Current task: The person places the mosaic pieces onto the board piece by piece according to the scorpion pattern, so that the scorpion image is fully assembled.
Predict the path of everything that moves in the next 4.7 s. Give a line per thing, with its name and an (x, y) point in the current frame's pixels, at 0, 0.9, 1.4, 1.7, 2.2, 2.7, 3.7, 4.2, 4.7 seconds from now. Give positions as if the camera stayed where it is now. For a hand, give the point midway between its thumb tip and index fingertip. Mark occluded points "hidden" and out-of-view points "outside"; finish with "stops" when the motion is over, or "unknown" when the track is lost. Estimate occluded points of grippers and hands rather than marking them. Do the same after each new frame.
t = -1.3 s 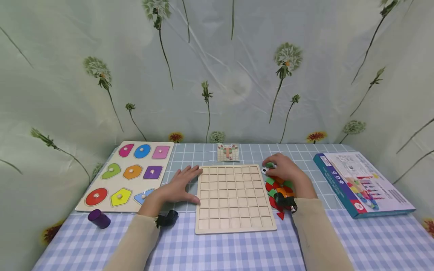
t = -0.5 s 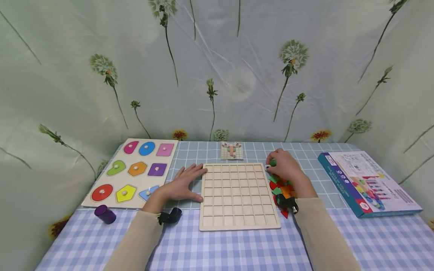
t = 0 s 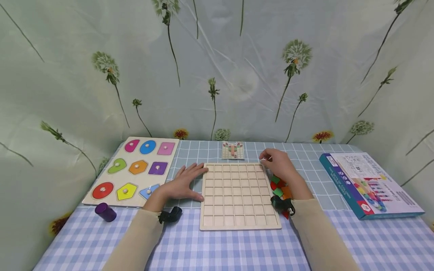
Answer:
white eye tile: (263, 161) (245, 162) (234, 166) (228, 167) stops
right hand: (260, 161) (243, 160) (231, 164) (227, 165) (223, 166) (225, 168) (272, 156) (282, 160) (287, 168)

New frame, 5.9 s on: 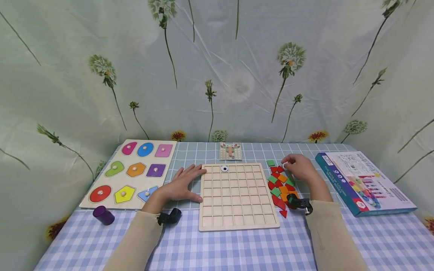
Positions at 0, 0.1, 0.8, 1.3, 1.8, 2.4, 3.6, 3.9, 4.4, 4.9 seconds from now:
white eye tile: (285, 165) (285, 164) (272, 160) (254, 163) (242, 166) stops
right hand: (282, 166) (282, 164) (271, 160) (252, 163) (240, 165) (240, 167) (239, 167) (240, 167) (238, 171) (244, 164)

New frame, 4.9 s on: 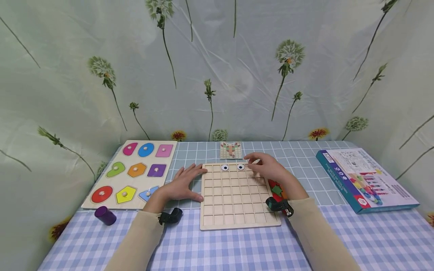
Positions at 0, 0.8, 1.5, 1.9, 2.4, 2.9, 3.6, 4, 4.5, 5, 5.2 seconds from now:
red quarter-circle tile: (281, 168) (281, 168) (281, 167) (280, 166) (279, 166) (275, 164) (261, 162) (254, 164) (250, 166) stops
right hand: (244, 163) (273, 160) (278, 166) (279, 167) (279, 165) (276, 161) (260, 161) (253, 163) (249, 165) stops

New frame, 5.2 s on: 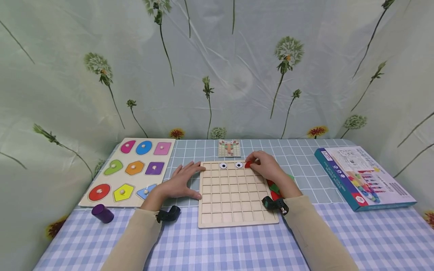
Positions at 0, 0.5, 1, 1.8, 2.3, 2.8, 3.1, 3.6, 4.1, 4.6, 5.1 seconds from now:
red quarter-circle tile: (272, 166) (272, 166) (272, 166) (272, 166) (272, 166) (272, 165) (272, 164) (269, 161) (267, 159) (262, 167) (258, 170)
right hand: (247, 164) (246, 163) (247, 162) (264, 157) (272, 163) (272, 165) (273, 165) (272, 163) (268, 160) (261, 166) (257, 170)

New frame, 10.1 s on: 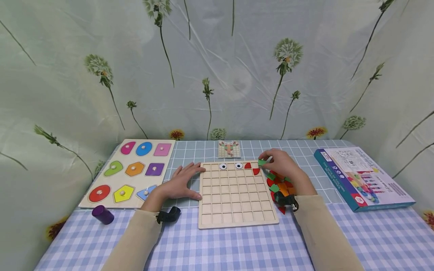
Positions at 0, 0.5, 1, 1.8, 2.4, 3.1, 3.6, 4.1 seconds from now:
green square tile: (262, 163) (254, 168) (250, 171) stops
right hand: (259, 164) (251, 168) (247, 173) (246, 174) (252, 166) (266, 169) (270, 174) (270, 172)

